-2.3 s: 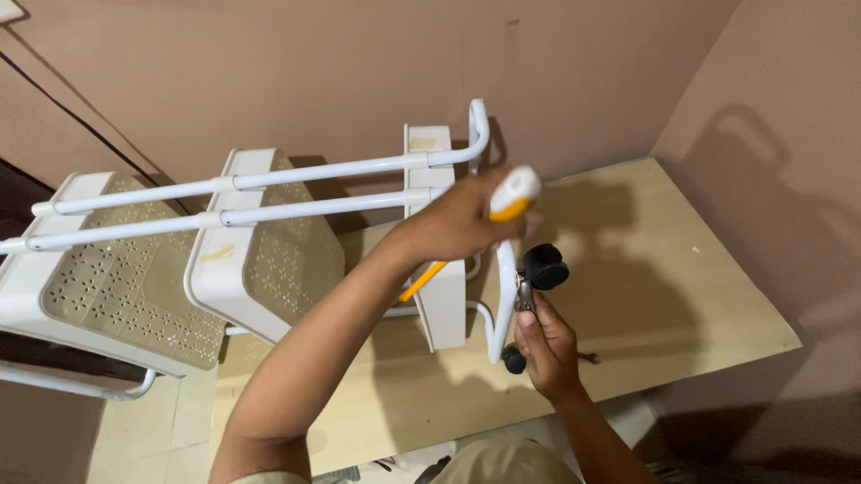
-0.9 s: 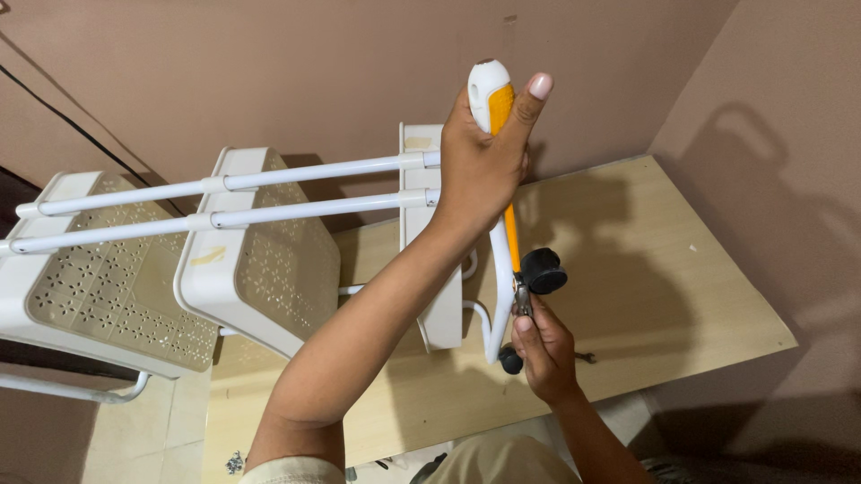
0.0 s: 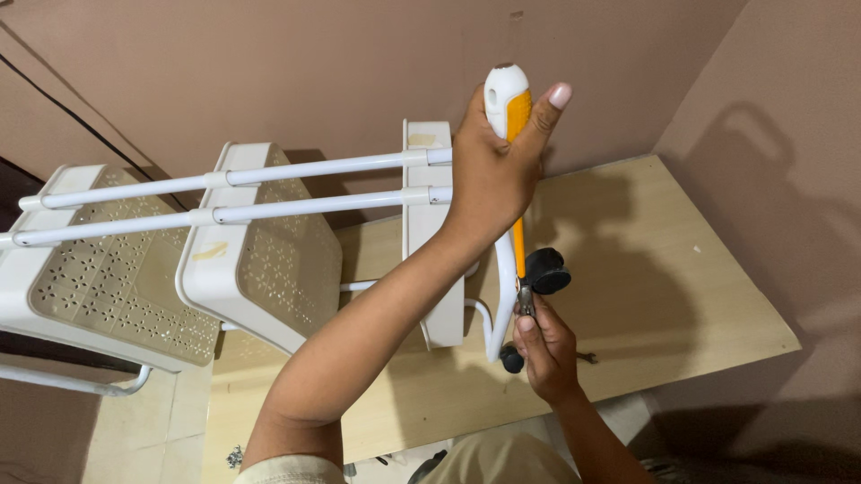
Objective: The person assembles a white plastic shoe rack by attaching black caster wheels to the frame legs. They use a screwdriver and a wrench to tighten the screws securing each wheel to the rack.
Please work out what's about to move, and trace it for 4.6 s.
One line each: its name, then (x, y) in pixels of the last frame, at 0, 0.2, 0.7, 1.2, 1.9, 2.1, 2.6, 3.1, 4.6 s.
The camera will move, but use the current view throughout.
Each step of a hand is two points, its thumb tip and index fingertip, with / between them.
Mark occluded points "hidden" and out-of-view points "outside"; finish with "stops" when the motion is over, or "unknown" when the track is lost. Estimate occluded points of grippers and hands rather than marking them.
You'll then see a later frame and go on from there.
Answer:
orange and white screwdriver: (514, 177) (517, 180) (503, 182) (495, 186) (485, 243) (481, 316) (511, 374) (526, 365) (525, 300)
left hand: (562, 91)/(531, 116) (563, 105)/(531, 121) (528, 103)/(508, 116) (512, 111)/(498, 120) (528, 211)/(496, 216) (521, 277)/(488, 278) (553, 377)/(523, 380) (586, 436)/(534, 429) (577, 263)/(544, 265)
right hand: (526, 318)/(515, 286) (526, 317)/(513, 289) (525, 319)/(510, 290) (524, 321)/(513, 313) (518, 322)/(507, 305) (515, 321)/(504, 299) (517, 312)/(527, 284) (515, 315)/(514, 296) (539, 280)/(508, 277)

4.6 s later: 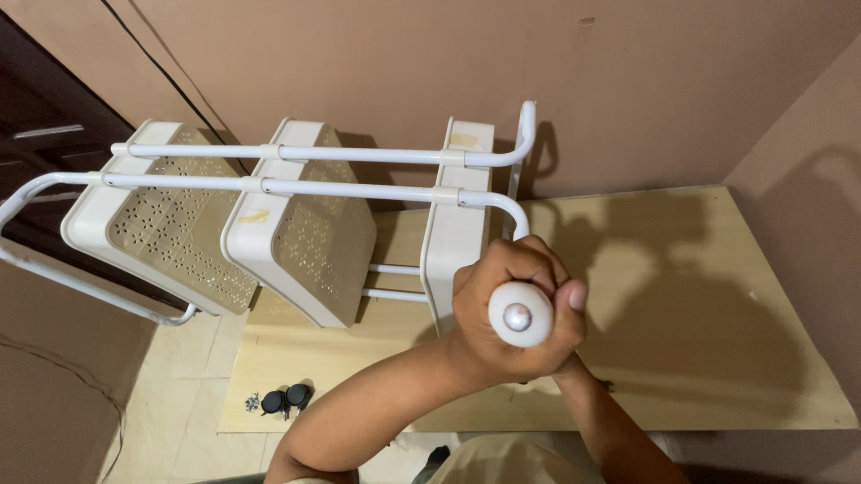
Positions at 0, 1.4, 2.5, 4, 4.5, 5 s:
orange and white screwdriver: (519, 313) (537, 205) (533, 195) (519, 316) (528, 306) (516, 294)
left hand: (579, 286)/(544, 282) (595, 171)/(566, 181) (575, 156)/(557, 159) (565, 289)/(537, 300) (573, 282)/(543, 289) (556, 267)/(531, 274)
right hand: (550, 296)/(521, 287) (524, 324)/(529, 302) (523, 324)/(525, 310) (521, 283)/(513, 257) (516, 272)/(511, 257) (509, 267)/(508, 261)

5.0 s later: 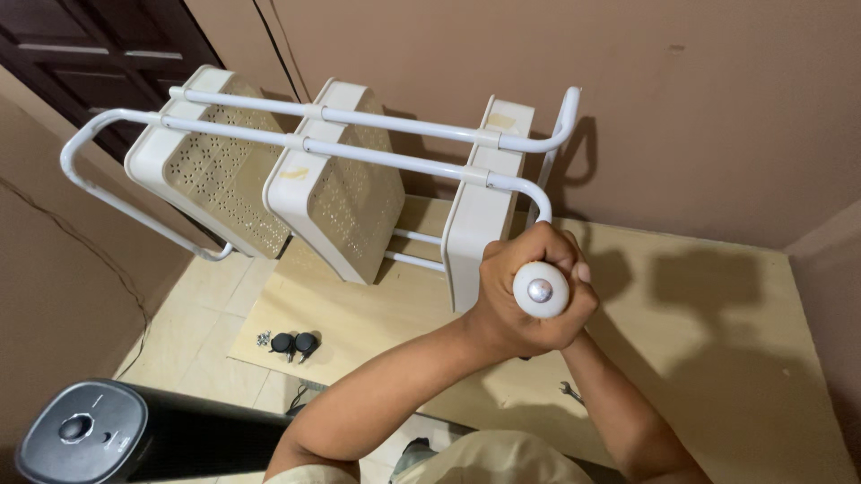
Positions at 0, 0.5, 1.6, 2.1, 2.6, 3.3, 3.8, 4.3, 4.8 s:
orange and white screwdriver: (540, 289) (536, 289) (526, 321) (514, 322) (517, 353) (512, 409) (528, 452) (432, 397) (431, 360)
adjustable wrench: hidden hidden hidden hidden hidden (568, 287) (580, 302) (602, 298) (573, 383)
left hand: (586, 271)/(558, 273) (583, 271)/(552, 278) (572, 292)/(546, 301) (555, 285)/(534, 298) (564, 314)/(540, 326) (550, 381)/(525, 397) (562, 460)/(540, 469) (452, 364)/(422, 348) (425, 319)/(413, 319)
right hand: (536, 269)/(537, 264) (534, 273)/(537, 276) (512, 279)/(530, 268) (502, 263)/(519, 249) (522, 274)/(533, 258) (533, 279)/(550, 249) (540, 257)/(562, 241) (564, 282)/(584, 258) (555, 343)/(557, 324)

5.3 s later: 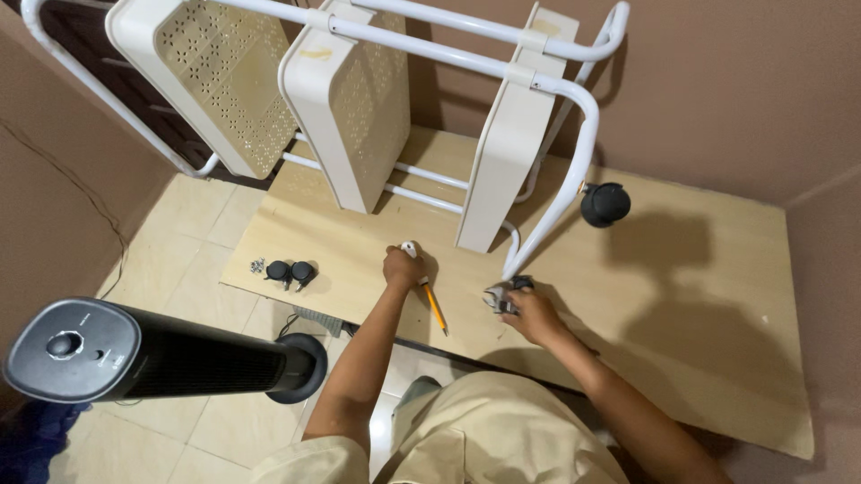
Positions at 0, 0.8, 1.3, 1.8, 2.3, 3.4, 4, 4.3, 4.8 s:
adjustable wrench: (518, 312) (474, 301) stops
small open-ended spanner: (581, 338) (581, 338) (581, 338) (582, 337) (627, 281) (614, 173) (619, 165) (593, 158) (588, 173)
black caster wheel: (605, 204) (605, 204) (605, 204) (605, 204) (605, 204) (592, 187) stops
left hand: (422, 257)/(396, 252) (430, 264)/(403, 260) (434, 267)/(403, 263) (484, 261)/(463, 234) (563, 214)/(554, 184) (568, 190)/(567, 181) (570, 190)/(562, 186) (571, 184)/(559, 180) (570, 189)/(569, 172)
right hand: (498, 318)/(505, 299) (457, 297)/(476, 295) (465, 298)/(479, 289) (574, 336)/(579, 333) (635, 258)/(615, 265) (616, 176)/(607, 168) (602, 178)/(607, 169) (594, 163)/(600, 159) (606, 176)/(609, 172)

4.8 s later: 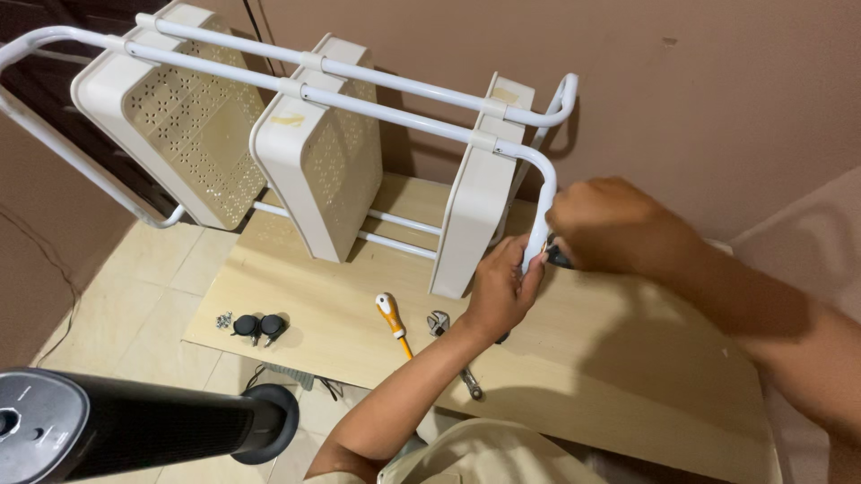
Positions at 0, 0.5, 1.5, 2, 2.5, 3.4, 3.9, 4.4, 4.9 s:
small open-ended spanner: (558, 242) (554, 259) hidden hidden (560, 275) (546, 276) (546, 264) (556, 247) (567, 229)
black caster wheel: (560, 255) (572, 238) (567, 245) (569, 243) (571, 240) (573, 240) (575, 239) (562, 262) (569, 265)
left hand: (542, 255)/(540, 238) (542, 259)/(543, 237) (541, 254)/(541, 234) (541, 254)/(542, 237) (537, 253)/(534, 236) (537, 238)/(532, 242) (537, 237)/(532, 242) (534, 242)/(531, 248) (537, 247)/(536, 250)
right hand: (574, 242)/(577, 239) (557, 273)/(564, 268) (566, 227)/(566, 216) (544, 246)/(557, 238) (556, 281)/(563, 269) (552, 270)/(554, 285) (548, 264)/(547, 279) (543, 268)/(549, 261) (568, 238)/(567, 227)

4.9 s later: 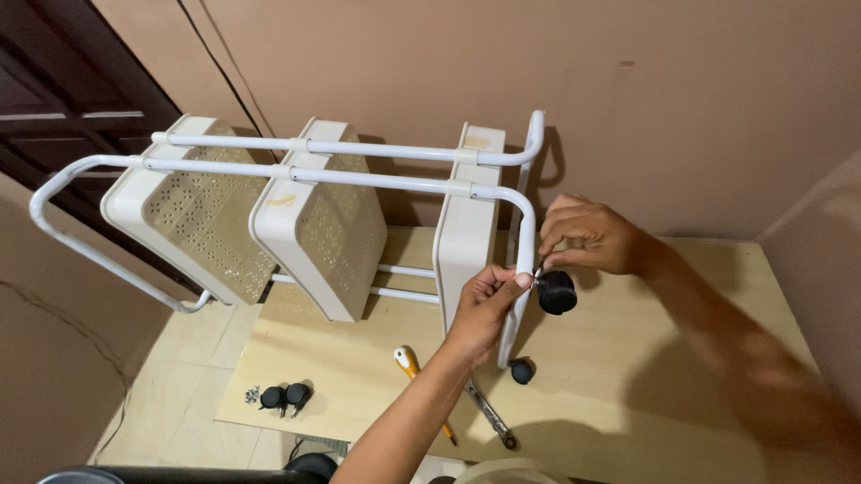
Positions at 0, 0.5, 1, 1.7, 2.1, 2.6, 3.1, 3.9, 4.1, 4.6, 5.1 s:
small open-ended spanner: (545, 258) hidden hidden (534, 245) (534, 271) (533, 306) (544, 308) (538, 308) (542, 301) (540, 277) (537, 251)
black caster wheel: (556, 292) (551, 287) (549, 278) (548, 266) (546, 271) (551, 264) (556, 264) (559, 272) (560, 277) (556, 287) (556, 288)
left hand: (523, 278)/(524, 281) (522, 278)/(521, 280) (523, 269)/(521, 270) (520, 267)/(519, 266) (519, 269)/(519, 267) (521, 267)/(523, 268) (521, 270)/(521, 271) (535, 287)/(524, 275) (531, 288)/(523, 274) (528, 294)/(522, 276) (529, 295)/(521, 274)
right hand: (550, 266)/(547, 256) (548, 271)/(552, 267) (537, 273)/(542, 274) (526, 231)/(534, 229) (547, 252)/(567, 254) (527, 322)/(538, 329) (545, 325)/(541, 303) (534, 326)/(542, 299) (542, 320)/(539, 294) (543, 282)/(538, 271) (545, 248)/(537, 248)

